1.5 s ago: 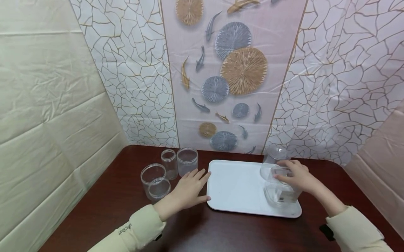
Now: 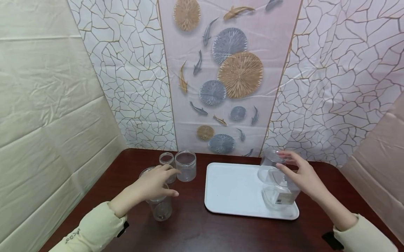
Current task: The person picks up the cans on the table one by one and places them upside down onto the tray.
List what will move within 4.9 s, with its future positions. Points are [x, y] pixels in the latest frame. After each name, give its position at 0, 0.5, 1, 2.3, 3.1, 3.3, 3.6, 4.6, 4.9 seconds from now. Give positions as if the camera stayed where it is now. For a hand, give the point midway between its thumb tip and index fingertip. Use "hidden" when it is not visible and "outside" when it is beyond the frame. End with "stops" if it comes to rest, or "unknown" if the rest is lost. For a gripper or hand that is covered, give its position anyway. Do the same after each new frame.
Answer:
tall narrow clear plastic can: [160, 203] [160, 202] [160, 202] [163, 199] [185, 185] [190, 181] [198, 170] [218, 148] [224, 148]
left hand: [184, 182] [176, 193] [172, 194] [172, 188] [187, 174] [191, 169] [195, 159] [203, 140] [207, 141]
right hand: [279, 158] [279, 160] [279, 161] [276, 163] [276, 162] [274, 162] [273, 161] [264, 156] [261, 151]

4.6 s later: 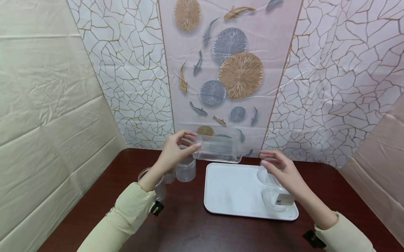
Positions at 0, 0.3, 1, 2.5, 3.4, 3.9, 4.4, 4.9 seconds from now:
tall narrow clear plastic can: [218, 148] [224, 148] [235, 147] [239, 153] [246, 159] [250, 160] [248, 156] [246, 154]
left hand: [203, 140] [207, 141] [214, 141] [218, 147] [214, 156] [217, 164] [220, 176] [217, 182]
right hand: [264, 156] [261, 152] [263, 138] [261, 143] [262, 141] [260, 141] [258, 138] [254, 136]

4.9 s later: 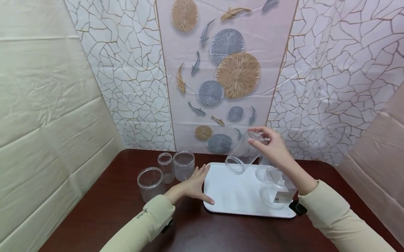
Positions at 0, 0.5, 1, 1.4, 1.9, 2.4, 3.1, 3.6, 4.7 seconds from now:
tall narrow clear plastic can: [244, 153] [242, 151] [244, 148] [242, 143] [241, 135] [241, 137] [242, 150] [240, 156] [241, 161]
left hand: [216, 181] [215, 188] [212, 191] stops
right hand: [251, 135] [249, 133] [250, 128] [247, 125] [243, 119] [239, 123] [240, 139] [239, 145] [239, 151]

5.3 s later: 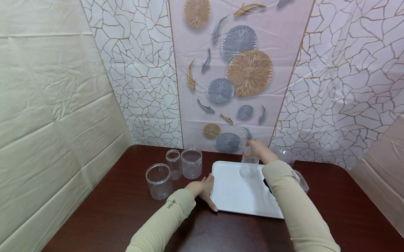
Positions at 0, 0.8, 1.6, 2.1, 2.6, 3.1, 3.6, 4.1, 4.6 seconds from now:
left hand: [220, 191] [220, 191] [223, 179] [223, 168] [217, 157] [210, 150] [204, 150] [203, 154] [202, 158]
right hand: [248, 151] [249, 144] [247, 143] [254, 151] [257, 157] [258, 166] [255, 171] [256, 174] [252, 175]

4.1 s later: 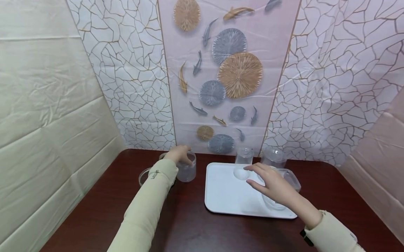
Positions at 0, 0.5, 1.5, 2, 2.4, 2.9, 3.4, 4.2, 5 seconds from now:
wide clear plastic can: [186, 167] [187, 166] [190, 164] [192, 156] [194, 153] [195, 151] [197, 151] [202, 149] [216, 148]
left hand: [196, 156] [195, 160] [198, 155] [199, 148] [198, 146] [198, 145] [197, 145] [194, 144] [201, 144]
right hand: [249, 174] [245, 176] [243, 174] [245, 172] [253, 166] [257, 160] [260, 158] [256, 154] [256, 144]

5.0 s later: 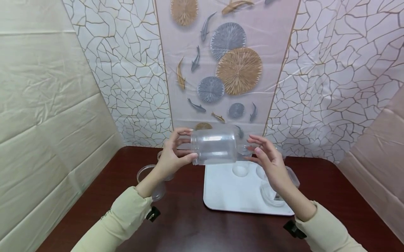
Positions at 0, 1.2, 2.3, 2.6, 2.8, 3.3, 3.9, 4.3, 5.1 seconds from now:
wide clear plastic can: [214, 146] [228, 153] [232, 153] [234, 153] [235, 153] [240, 154] [242, 156] [245, 158] [247, 157]
left hand: [200, 142] [211, 148] [213, 152] [213, 154] [214, 156] [217, 168] [217, 176] [217, 180] [215, 184]

